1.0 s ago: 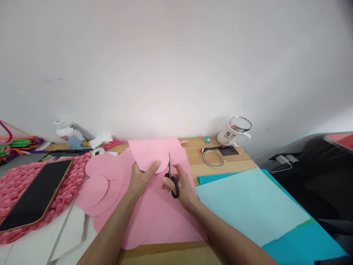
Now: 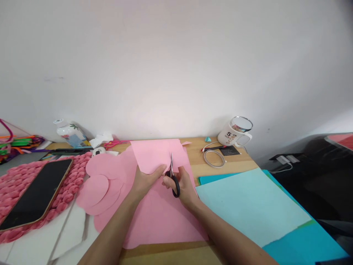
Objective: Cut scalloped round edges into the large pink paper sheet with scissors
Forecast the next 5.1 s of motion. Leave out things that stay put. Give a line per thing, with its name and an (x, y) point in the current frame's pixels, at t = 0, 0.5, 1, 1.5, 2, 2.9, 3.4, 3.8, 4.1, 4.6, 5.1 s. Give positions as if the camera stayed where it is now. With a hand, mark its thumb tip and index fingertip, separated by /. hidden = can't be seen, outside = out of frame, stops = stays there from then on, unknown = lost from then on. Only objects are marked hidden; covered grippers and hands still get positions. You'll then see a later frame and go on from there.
left hand: (165, 165)/(162, 164) (163, 164)/(160, 169) (164, 166)/(159, 164) (164, 166)/(160, 167) (163, 165)/(159, 169) (163, 165)/(159, 154) (162, 165)/(160, 155) (161, 163)/(160, 159) (164, 165)/(161, 155) (163, 165)/(161, 156) (163, 165)/(162, 158)
right hand: (162, 178)/(169, 167) (160, 180)/(167, 169) (162, 178)/(162, 182) (162, 179)/(167, 187) (163, 179)/(167, 191) (161, 180)/(168, 172) (162, 180)/(165, 166) (162, 180)/(163, 172) (161, 181)/(166, 176) stops

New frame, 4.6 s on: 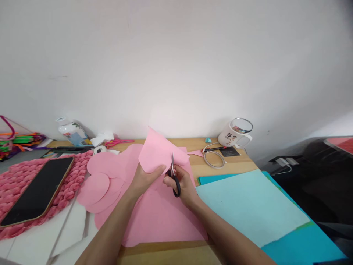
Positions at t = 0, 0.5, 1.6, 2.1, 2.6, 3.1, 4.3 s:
pink paper sheet: (162, 152) (161, 152) (165, 147) stops

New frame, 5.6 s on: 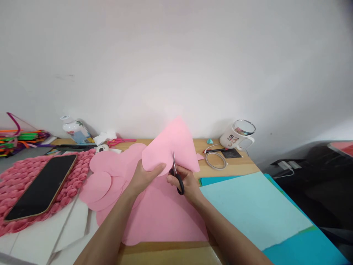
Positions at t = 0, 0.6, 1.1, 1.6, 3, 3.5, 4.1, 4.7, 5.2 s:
pink paper sheet: (173, 146) (173, 146) (179, 148) (192, 148) (181, 148) (180, 149) (184, 150) (184, 152) (184, 153)
left hand: (165, 163)/(163, 155) (164, 163)/(163, 158) (162, 160)/(161, 161) (165, 163)/(164, 159) (163, 164)/(161, 162) (162, 163)/(160, 161) (165, 161)/(163, 160) stops

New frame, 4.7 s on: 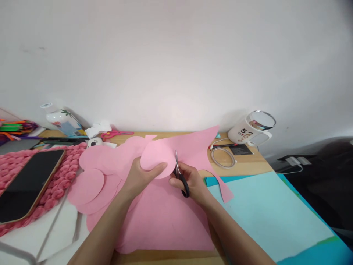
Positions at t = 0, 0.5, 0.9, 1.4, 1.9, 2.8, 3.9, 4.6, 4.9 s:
pink paper sheet: (189, 151) (188, 152) (187, 152) (189, 152) (195, 157) (192, 161) stops
left hand: (167, 163)/(165, 160) (167, 162)/(163, 161) (166, 161)/(161, 162) (161, 158)/(161, 160) (168, 168)/(166, 167) (166, 170)/(165, 167) (165, 168)/(164, 165) (162, 165)/(161, 162) (161, 159)/(161, 170)

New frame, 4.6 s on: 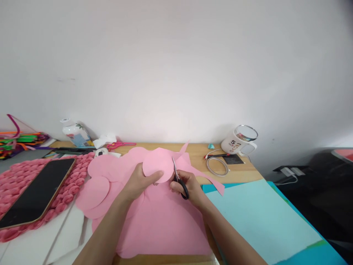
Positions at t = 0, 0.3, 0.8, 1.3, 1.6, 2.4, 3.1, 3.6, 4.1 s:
left hand: (164, 171)/(163, 169) (163, 165)/(162, 176) (167, 174)/(159, 185) (165, 172)/(160, 181) (165, 172)/(160, 181) (164, 167)/(159, 180) (167, 170)/(155, 177) stops

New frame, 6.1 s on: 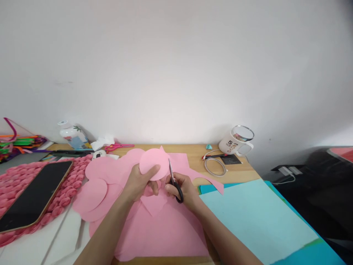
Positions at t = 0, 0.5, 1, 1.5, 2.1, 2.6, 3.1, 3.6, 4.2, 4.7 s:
black-handled scissors: (174, 183) (174, 183) (174, 182) (174, 182) (174, 181) (175, 181) (175, 180) (176, 180) (177, 178) (180, 178)
pink paper circle: (154, 164) (156, 167) (156, 166) (156, 165) (154, 164) (158, 166) (157, 165) (157, 164) (144, 156) (140, 169)
left hand: (161, 167)/(160, 175) (164, 173)/(162, 179) (163, 172)/(161, 178) (162, 171)/(160, 178) (161, 168)/(159, 178) (163, 173)/(159, 183) (162, 171)/(158, 181) (162, 170)/(158, 180) (146, 159)/(148, 172) (101, 162)/(94, 156)
right hand: (163, 187)/(168, 187) (164, 188)/(170, 185) (164, 188)/(168, 184) (165, 187)/(168, 184) (165, 186)/(169, 187) (165, 186)/(171, 184) (165, 184)/(169, 183) (165, 183)/(169, 184) (166, 180)/(171, 177) (169, 176)/(173, 174)

